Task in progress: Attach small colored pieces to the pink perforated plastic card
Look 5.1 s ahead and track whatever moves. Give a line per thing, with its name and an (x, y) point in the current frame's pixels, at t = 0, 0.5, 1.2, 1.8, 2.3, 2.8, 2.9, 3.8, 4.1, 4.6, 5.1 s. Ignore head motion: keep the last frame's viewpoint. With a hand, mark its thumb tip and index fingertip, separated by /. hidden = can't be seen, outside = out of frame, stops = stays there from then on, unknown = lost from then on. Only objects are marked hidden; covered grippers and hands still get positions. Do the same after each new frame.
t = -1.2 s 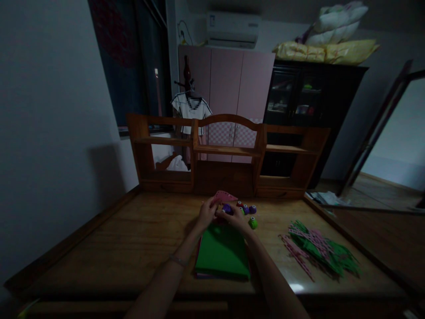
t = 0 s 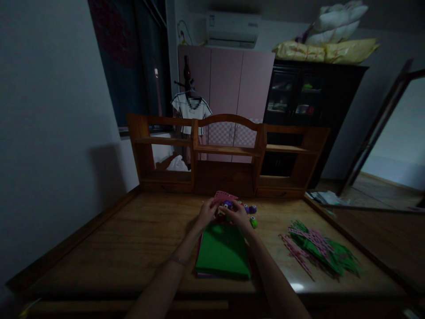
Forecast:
left hand: (221, 201)/(222, 201) (224, 205)/(224, 204) (227, 208)/(227, 210) (223, 204)/(224, 205) (220, 201)/(219, 201) (221, 203)/(221, 203) (221, 203)/(221, 203) (224, 204)/(223, 205) (226, 206)/(226, 208) (224, 204)/(223, 206) (222, 203)/(223, 200)
right hand: (223, 208)/(224, 203) (228, 205)/(228, 201) (231, 204)/(231, 205) (230, 202)/(229, 202) (227, 205)/(226, 202) stops

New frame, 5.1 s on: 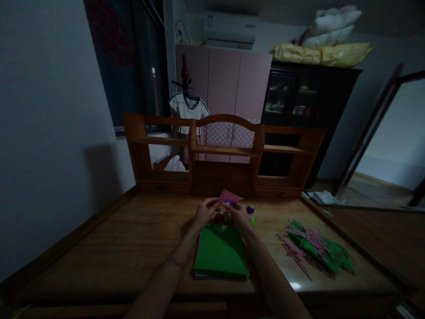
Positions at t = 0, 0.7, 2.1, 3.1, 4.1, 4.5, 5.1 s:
pink perforated card: (228, 197) (230, 197) (230, 197) (230, 198) (214, 193) (219, 194) (217, 193)
left hand: (220, 204)/(220, 200) (221, 205)/(222, 200) (222, 205)/(223, 199) (220, 201)/(225, 203) (211, 198)/(212, 198) (217, 202)/(216, 199) (215, 199)/(214, 199)

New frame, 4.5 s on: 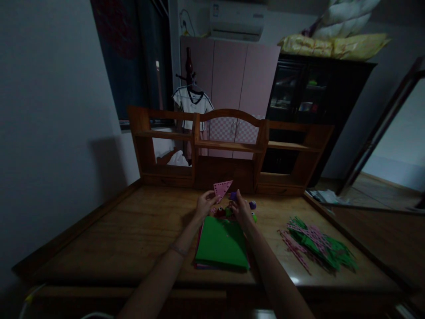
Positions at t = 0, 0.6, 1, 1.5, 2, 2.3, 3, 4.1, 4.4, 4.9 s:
pink perforated card: (221, 189) (220, 187) (222, 188) (223, 187) (224, 190) (226, 193) (228, 194) (229, 196) (229, 197) (220, 190)
small purple craft punch: (234, 197) (228, 198) (228, 196) (227, 196) (226, 197) (225, 200) (225, 201) hidden hidden (229, 200)
left hand: (219, 196)/(218, 194) (218, 194)/(216, 193) (219, 194)/(219, 195) (219, 194)/(218, 196) (220, 195)/(220, 198) (222, 196)/(221, 200) (222, 198)/(221, 203) (223, 200)/(223, 204) (224, 201)/(225, 204) (216, 194)/(217, 199)
right hand: (239, 192)/(232, 197) (228, 200)/(226, 196) (226, 200)/(226, 195) (226, 200)/(224, 196) (226, 201)/(223, 198) (224, 202)/(223, 201) (225, 201)/(223, 201) (226, 201)/(226, 205) (226, 201)/(228, 205) (232, 195)/(229, 200)

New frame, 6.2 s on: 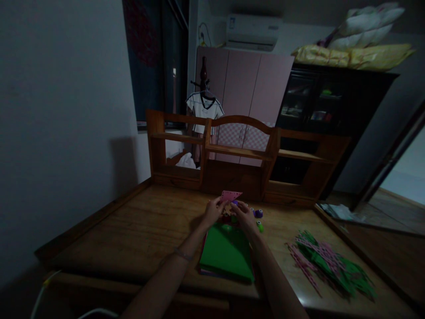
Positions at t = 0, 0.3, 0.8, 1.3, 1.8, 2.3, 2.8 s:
pink perforated card: (230, 196) (230, 197) (230, 200) (230, 203) (229, 206) stops
left hand: (228, 202)/(228, 201) (228, 202)/(229, 201) (229, 203)/(228, 206) (231, 206)/(231, 210) (230, 208)/(231, 214) (230, 204)/(231, 206) (230, 205)/(233, 204)

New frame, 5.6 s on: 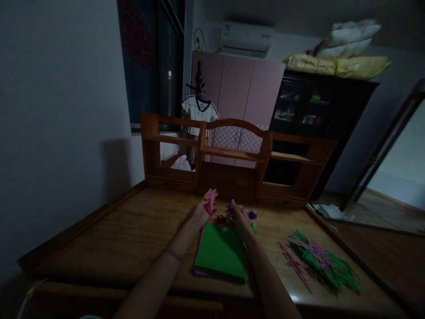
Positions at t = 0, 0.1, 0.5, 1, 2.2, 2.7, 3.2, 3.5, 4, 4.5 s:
left hand: (213, 202)/(214, 190) (214, 203)/(215, 192) (218, 202)/(218, 197) (215, 199)/(214, 201) (214, 199)/(214, 198) unknown
right hand: (235, 203)/(228, 208) (235, 202)/(229, 207) (236, 200)/(232, 205) (238, 200)/(232, 203) (239, 199)/(230, 199) (238, 199)/(230, 200) (239, 199)/(233, 201) stops

